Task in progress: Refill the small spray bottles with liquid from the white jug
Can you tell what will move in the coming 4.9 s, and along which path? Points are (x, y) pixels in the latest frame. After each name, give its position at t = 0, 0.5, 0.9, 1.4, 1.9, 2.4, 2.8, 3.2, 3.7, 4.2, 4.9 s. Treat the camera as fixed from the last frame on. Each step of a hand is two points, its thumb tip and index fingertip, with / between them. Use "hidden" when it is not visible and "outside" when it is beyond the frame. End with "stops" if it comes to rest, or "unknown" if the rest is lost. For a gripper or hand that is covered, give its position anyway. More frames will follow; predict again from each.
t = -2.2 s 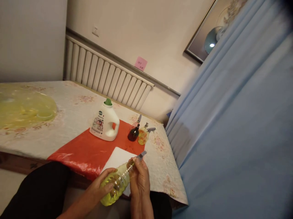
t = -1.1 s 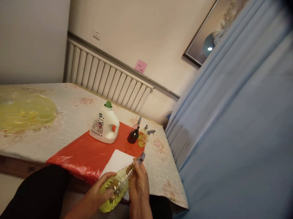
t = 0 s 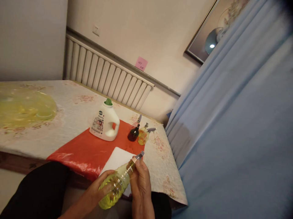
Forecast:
clear yellow spray bottle with grey trigger: (116, 184) (117, 185) (116, 185) (116, 185) (115, 185) (115, 186) (115, 185) (115, 184) (115, 185) (115, 185) (113, 193)
right hand: (137, 158)/(135, 158) (135, 159)/(136, 161) (138, 158)/(135, 158) (134, 160)/(136, 161) (139, 157)/(134, 157) (133, 159)/(134, 161) (137, 158)/(134, 157) (134, 158)/(134, 157) (136, 157)/(133, 156) (134, 159)/(134, 159) (126, 163)/(126, 163)

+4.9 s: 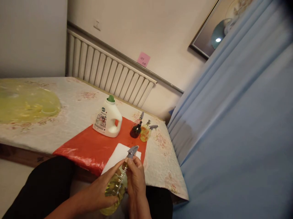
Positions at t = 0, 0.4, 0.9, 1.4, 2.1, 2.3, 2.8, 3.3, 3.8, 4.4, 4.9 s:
right hand: (129, 159)/(129, 159) (130, 156)/(125, 157) (132, 158)/(135, 157) (132, 160)/(136, 158) (128, 160)/(134, 158) stops

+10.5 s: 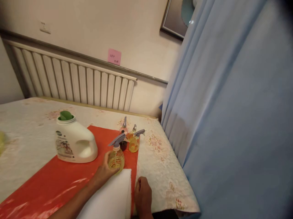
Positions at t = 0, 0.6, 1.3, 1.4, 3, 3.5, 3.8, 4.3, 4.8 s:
clear yellow spray bottle with grey trigger: (116, 159) (125, 154) (124, 156) stops
white jug with green spout: (74, 141) (74, 141) (74, 141) (74, 141) (72, 145) (58, 166) stops
left hand: (118, 165)/(114, 152) (127, 156)/(123, 146) (99, 188)/(103, 176) (98, 194)/(102, 181) unknown
right hand: (141, 182)/(137, 185) (140, 181)/(137, 187) (139, 183)/(136, 186) (139, 183)/(136, 186) (84, 148)/(86, 144) (78, 167)/(78, 161) (78, 169)/(77, 164) (93, 178)/(95, 168) (115, 194)/(113, 193)

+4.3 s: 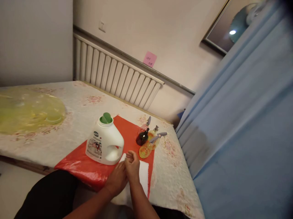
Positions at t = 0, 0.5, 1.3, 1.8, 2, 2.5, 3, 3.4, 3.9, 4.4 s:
left hand: (127, 172)/(131, 162) (127, 173)/(130, 165) (126, 172)/(129, 166) (126, 172)/(129, 165) (127, 172)/(129, 165) (127, 172)/(129, 168) (125, 173)/(128, 168) (126, 173)/(128, 168) (126, 172)/(128, 168) (127, 173)/(129, 174)
right hand: (127, 159)/(128, 152) (139, 178)/(137, 176) (139, 181)/(136, 179) stops

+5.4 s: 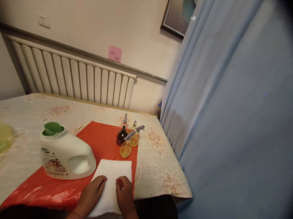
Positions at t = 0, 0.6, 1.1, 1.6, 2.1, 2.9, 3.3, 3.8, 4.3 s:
left hand: (104, 181)/(106, 181) (104, 181)/(107, 181) (103, 181)/(106, 181) (104, 181)/(107, 181) (104, 174)/(107, 172) (103, 176)/(104, 158) stops
right hand: (119, 184)/(116, 182) (119, 184)/(116, 182) (119, 184)/(115, 182) (119, 184)/(115, 182) (120, 180)/(117, 177) (120, 178)/(125, 158) stops

